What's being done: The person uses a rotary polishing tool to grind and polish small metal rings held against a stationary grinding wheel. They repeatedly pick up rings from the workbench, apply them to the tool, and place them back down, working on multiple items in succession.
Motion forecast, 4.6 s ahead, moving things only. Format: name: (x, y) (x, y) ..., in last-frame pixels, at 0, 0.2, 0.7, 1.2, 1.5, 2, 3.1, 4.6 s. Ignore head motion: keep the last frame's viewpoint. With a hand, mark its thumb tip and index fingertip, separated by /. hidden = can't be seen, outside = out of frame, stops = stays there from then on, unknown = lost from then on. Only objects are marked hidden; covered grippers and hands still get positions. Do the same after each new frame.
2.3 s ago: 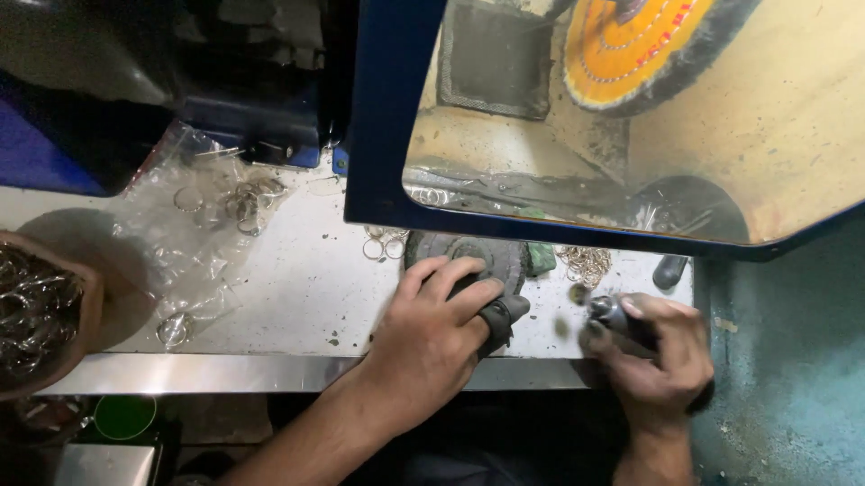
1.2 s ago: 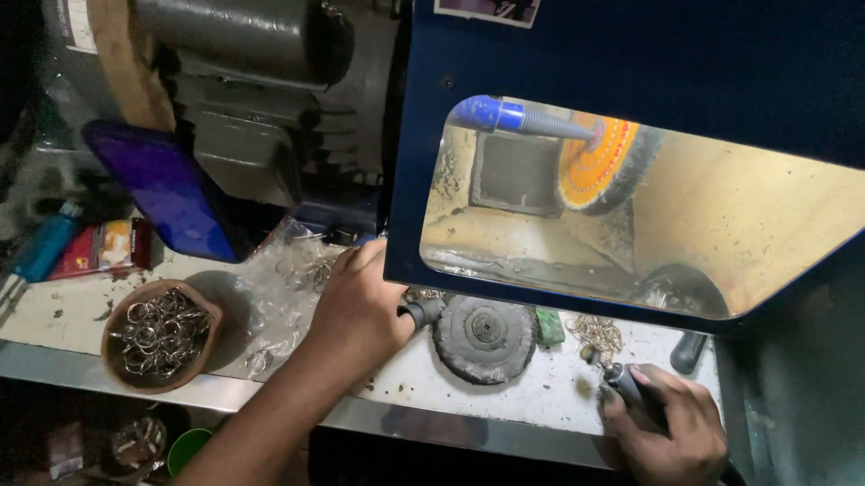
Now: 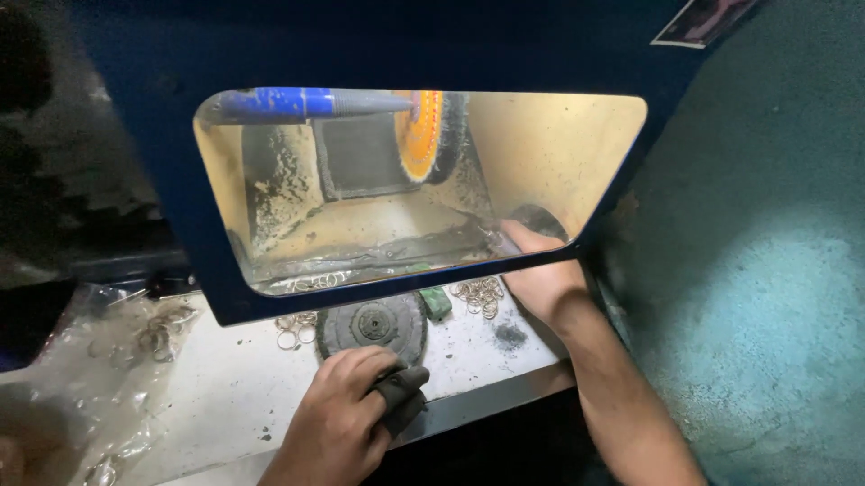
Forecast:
gray rotary polishing tool: (510, 248) (507, 245) (512, 245) (518, 245) (472, 328) (484, 326) (464, 329) (448, 339)
small silver ring: hidden hidden hidden hidden hidden (409, 344) (408, 357) (400, 322)
left hand: (385, 411)/(405, 372) (399, 405)/(412, 376) (411, 403)/(413, 374) (407, 404)/(410, 376) (389, 411)/(403, 386) (414, 406)/(415, 364) (409, 425)/(402, 401) (393, 404)/(379, 347)
right hand: (488, 252)/(488, 223) (491, 253)/(489, 224) (493, 252)/(488, 225) (508, 267)/(503, 236) (465, 342)/(448, 294) (477, 341)/(462, 290) (446, 349)/(446, 293) (436, 361)/(429, 305)

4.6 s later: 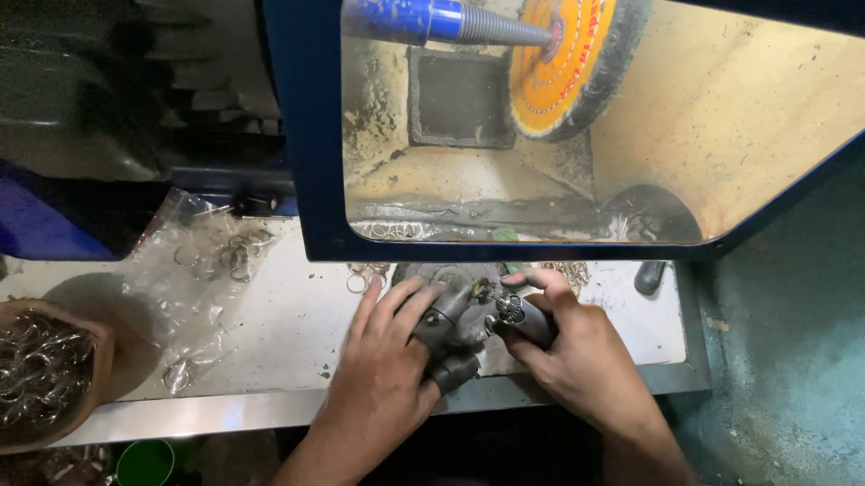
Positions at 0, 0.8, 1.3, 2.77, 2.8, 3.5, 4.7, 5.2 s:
gray rotary polishing tool: (526, 319) (517, 311) (516, 315) (567, 314) (568, 311) (574, 306) (529, 343) (530, 344)
small silver ring: (477, 290) (472, 285) (468, 290) (481, 336) stops
left hand: (455, 373)/(453, 313) (434, 373)/(449, 307) (434, 377)/(447, 310) (472, 359)/(456, 342) (474, 358)/(456, 341) (461, 359)/(458, 342) (443, 362)/(459, 344) (442, 361)/(458, 345)
right hand: (507, 338)/(510, 278) (506, 336)/(502, 275) (499, 340)/(502, 277) (554, 321)/(569, 295) (555, 317)/(571, 290) (557, 317)/(572, 286) (510, 357)/(522, 322) (510, 358)/(523, 322)

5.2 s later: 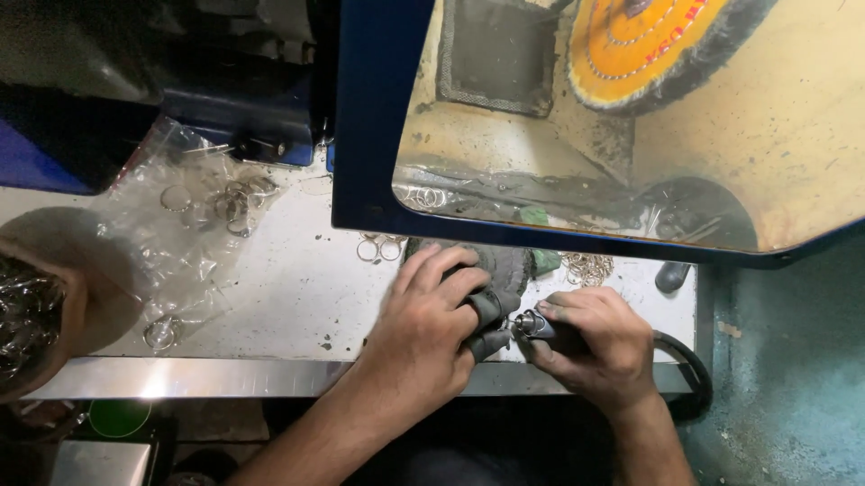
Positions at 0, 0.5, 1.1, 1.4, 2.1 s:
gray rotary polishing tool: (551, 331) (552, 330) (620, 318) (619, 316) (634, 325)
left hand: (459, 340)/(478, 326) (460, 340)/(479, 324) (507, 341)/(487, 307) (514, 345)/(486, 309) (379, 279)/(331, 250)
right hand: (527, 342)/(548, 307) (528, 339)/(546, 306) (592, 319)/(626, 302) (591, 320)/(627, 302) (613, 323)/(645, 302)

